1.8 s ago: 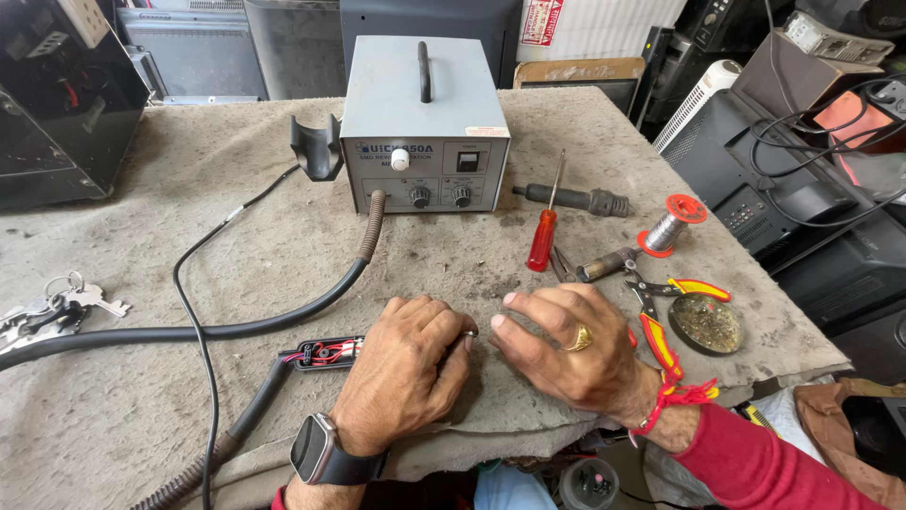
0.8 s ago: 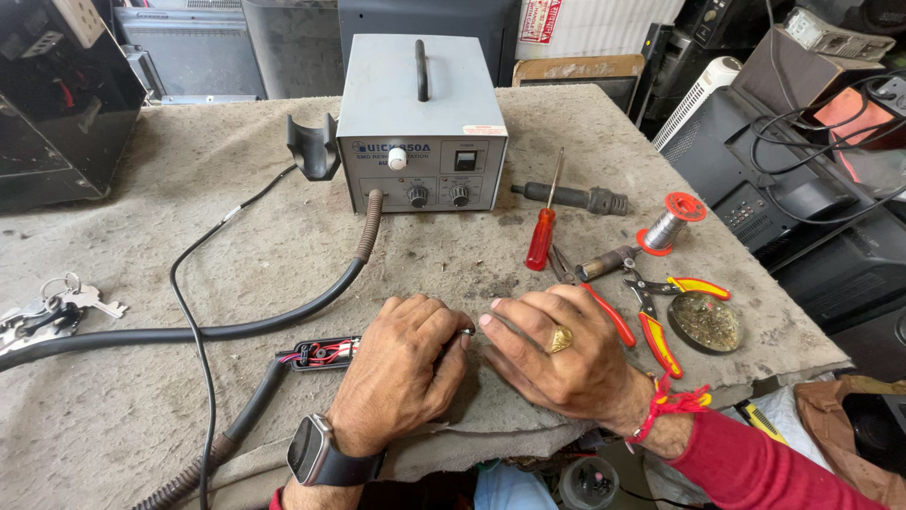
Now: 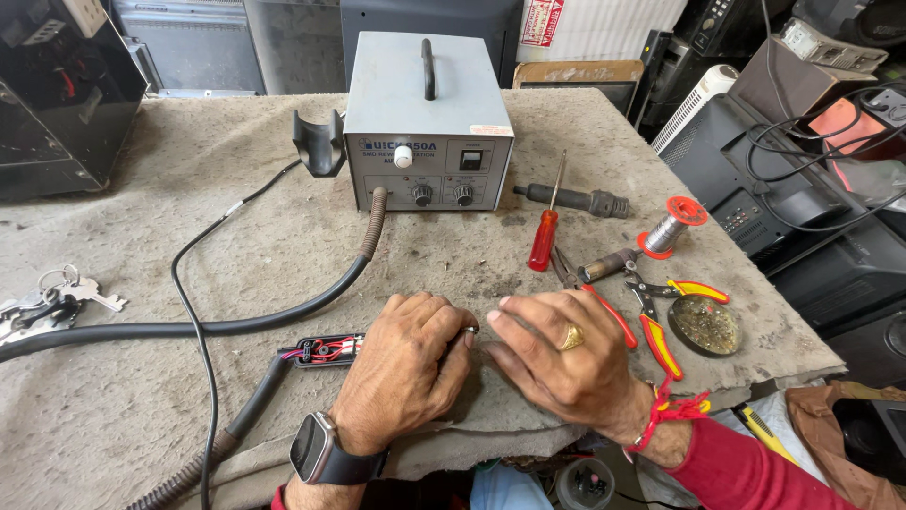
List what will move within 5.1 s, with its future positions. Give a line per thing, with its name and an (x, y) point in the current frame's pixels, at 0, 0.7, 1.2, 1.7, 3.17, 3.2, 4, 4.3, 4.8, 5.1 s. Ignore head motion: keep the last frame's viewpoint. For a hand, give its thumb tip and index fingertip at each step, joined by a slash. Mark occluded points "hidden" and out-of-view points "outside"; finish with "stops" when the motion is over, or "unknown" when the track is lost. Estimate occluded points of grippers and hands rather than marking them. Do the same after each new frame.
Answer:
opened black hot-air gun handle with heating element and hose: (345, 348) (343, 349) (342, 347) (344, 347) (326, 350) (330, 349) stops
right hand: (493, 360)/(505, 302) (502, 348)/(497, 311) (493, 355)/(495, 348) (497, 357)/(508, 312) (506, 336)/(508, 322) (504, 332)/(511, 321) (508, 345)/(509, 327) (497, 336)/(511, 352) (501, 348)/(492, 328) (489, 331)/(499, 321)

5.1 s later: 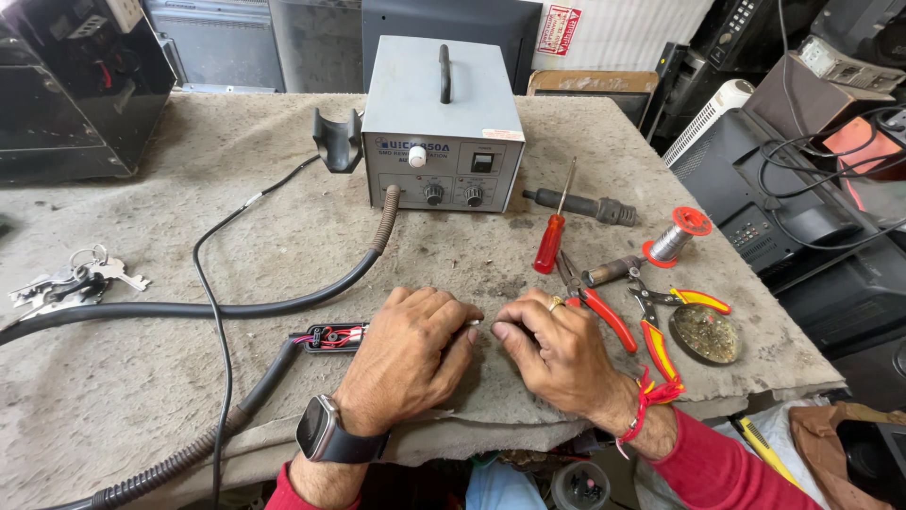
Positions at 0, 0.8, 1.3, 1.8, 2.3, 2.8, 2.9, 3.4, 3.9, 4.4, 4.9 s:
opened black hot-air gun handle with heating element and hose: (351, 337) (339, 335) (338, 336) (334, 335) (334, 335) (327, 334) (325, 334) (321, 336) (317, 334) (320, 337) (326, 340)
left hand: (476, 340)/(473, 320) (476, 344)/(462, 288) (470, 336)/(464, 315) (462, 331)/(458, 309) (454, 332)/(446, 317) (451, 331)/(434, 325) (451, 329)/(430, 327) (450, 330)/(425, 331) (440, 319)/(437, 295) (443, 322)/(443, 299) (446, 332)/(439, 319)
right hand: (497, 327)/(507, 319) (499, 328)/(506, 318) (490, 337)/(497, 325) (487, 351)/(482, 322) (473, 325)/(468, 310) (475, 305)/(484, 308) (475, 300)/(482, 306) (460, 301)/(471, 301) (463, 297)/(460, 312) (462, 322)/(465, 311) (469, 219)/(481, 219)

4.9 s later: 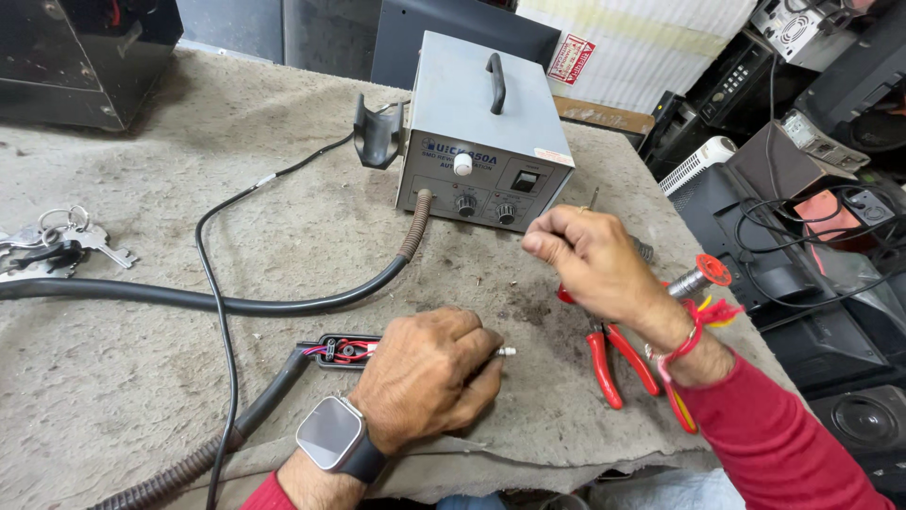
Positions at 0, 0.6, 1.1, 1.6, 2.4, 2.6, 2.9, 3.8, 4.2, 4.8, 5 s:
opened black hot-air gun handle with heating element and hose: (362, 353) (356, 354) (357, 352) (363, 348) (362, 347) (364, 350) (364, 354) (405, 356) (398, 351) (391, 362) (384, 366)
left hand: (496, 358)/(487, 343) (495, 353)/(491, 334) (496, 358)/(491, 336) (492, 361)/(494, 337) (492, 361)/(491, 337) (494, 367)/(500, 323) (489, 371)/(502, 292) (372, 385)/(376, 318) (374, 377)/(366, 334) (361, 389)/(361, 341) (351, 393)/(347, 343)
right hand: (524, 241)/(532, 242) (520, 346)/(513, 323) (524, 353)/(512, 332) (511, 338)/(515, 336) (540, 322)/(517, 325) (526, 357)/(511, 320) (508, 355)/(504, 334) (542, 371)/(543, 333) (486, 357)/(482, 343) (648, 319)/(630, 285) (656, 334)/(631, 302)

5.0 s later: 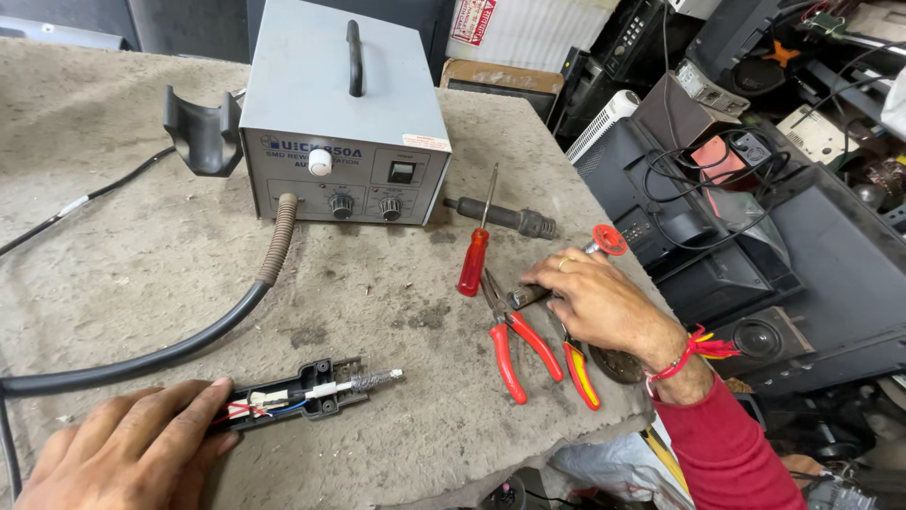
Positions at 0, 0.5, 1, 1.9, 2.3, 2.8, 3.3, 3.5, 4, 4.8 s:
opened black hot-air gun handle with heating element and hose: (265, 402) (247, 408) (254, 402) (253, 403) (257, 401) (253, 411) (262, 394) (248, 391) (247, 391) (246, 402)
tarnished metal nozzle tube: (532, 295) (499, 244) (438, 322) (436, 359) (430, 354) (454, 345) (446, 327) (441, 330) (429, 342) (399, 354)
left hand: (224, 445)/(211, 387) (217, 445)/(203, 383) (220, 450)/(205, 386) (235, 442)/(205, 375) (236, 444)/(211, 379) (211, 464)/(196, 394) (212, 441)/(204, 371) (192, 445)/(182, 371) (207, 448)/(184, 376) (220, 447)/(194, 382)
right hand: (556, 311)/(529, 282) (504, 274)/(497, 239) (439, 347)/(417, 323) (442, 379)/(418, 349) (439, 364)/(411, 340) (452, 338)/(434, 336) (451, 330)/(431, 323) (451, 339)/(428, 322) (436, 357)/(417, 332) (414, 366)/(397, 339)

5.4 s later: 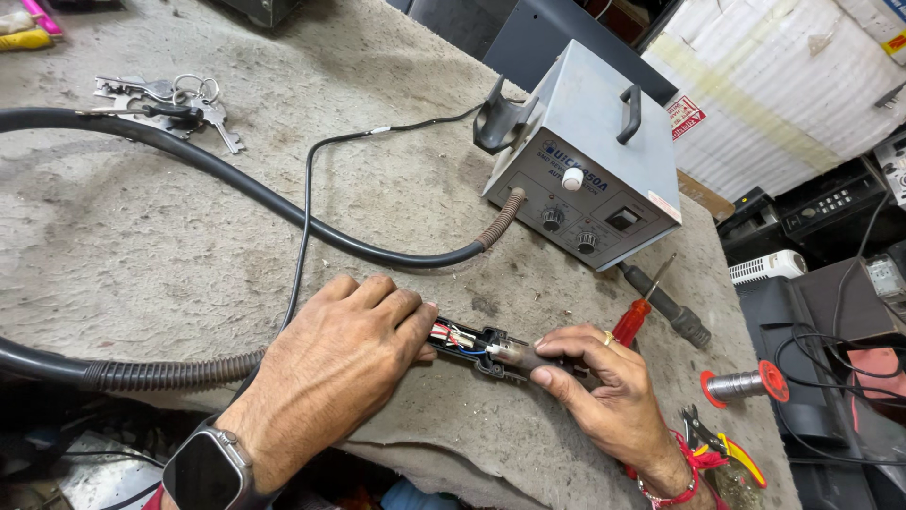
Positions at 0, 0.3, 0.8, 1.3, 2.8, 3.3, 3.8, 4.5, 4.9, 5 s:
opened black hot-air gun handle with heating element and hose: (457, 340) (456, 341) (456, 340) (465, 338) (470, 345) (468, 348) (468, 348) (482, 360) (453, 351) (455, 352)
left hand: (426, 362)/(431, 304) (420, 364)/(426, 302) (405, 351)/(421, 300) (408, 350)/(423, 298) (439, 368)/(446, 323) (461, 352)/(447, 333) (439, 351)/(428, 328) (429, 355)/(419, 344) (416, 346)/(431, 340) (420, 347)/(440, 344)
right hand: (539, 377)/(542, 353) (552, 363)/(550, 348) (555, 355)/(538, 341) (541, 374)/(539, 344) (535, 389)/(524, 353) (537, 390)/(525, 357) (536, 387)/(525, 351) (542, 391)/(532, 355) (547, 404)/(541, 363) (540, 408)/(542, 366)

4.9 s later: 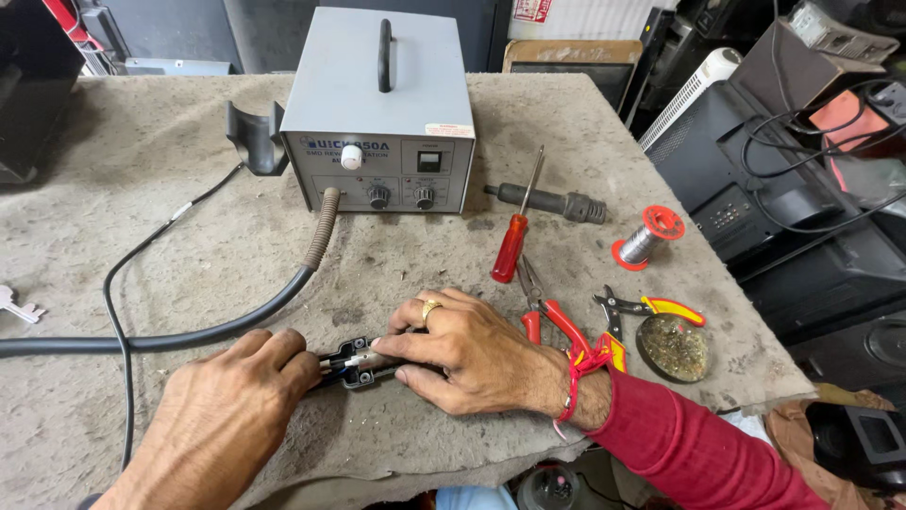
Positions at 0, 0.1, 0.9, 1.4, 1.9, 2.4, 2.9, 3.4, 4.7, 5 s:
opened black hot-air gun handle with heating element and hose: (333, 368) (331, 369) (287, 376) (286, 376) (286, 375) (287, 370) (285, 369) (296, 366) stops
left hand: (286, 386)/(307, 370) (286, 386)/(313, 370) (276, 404)/(261, 371) (247, 416)/(245, 354) (240, 420)/(239, 355) (252, 408)/(250, 364) (259, 408)/(264, 367) (262, 402)/(266, 359) (265, 393)/(262, 341) (261, 392)/(263, 349)
right hand: (411, 378)/(382, 347) (400, 387)/(381, 351) (338, 383)/(325, 354) (332, 372)/(313, 345) (332, 367)/(313, 344) (329, 364)/(305, 342) (312, 374)/(294, 352) (333, 362)/(314, 343) (336, 364)/(292, 346) (330, 364)/(292, 349)

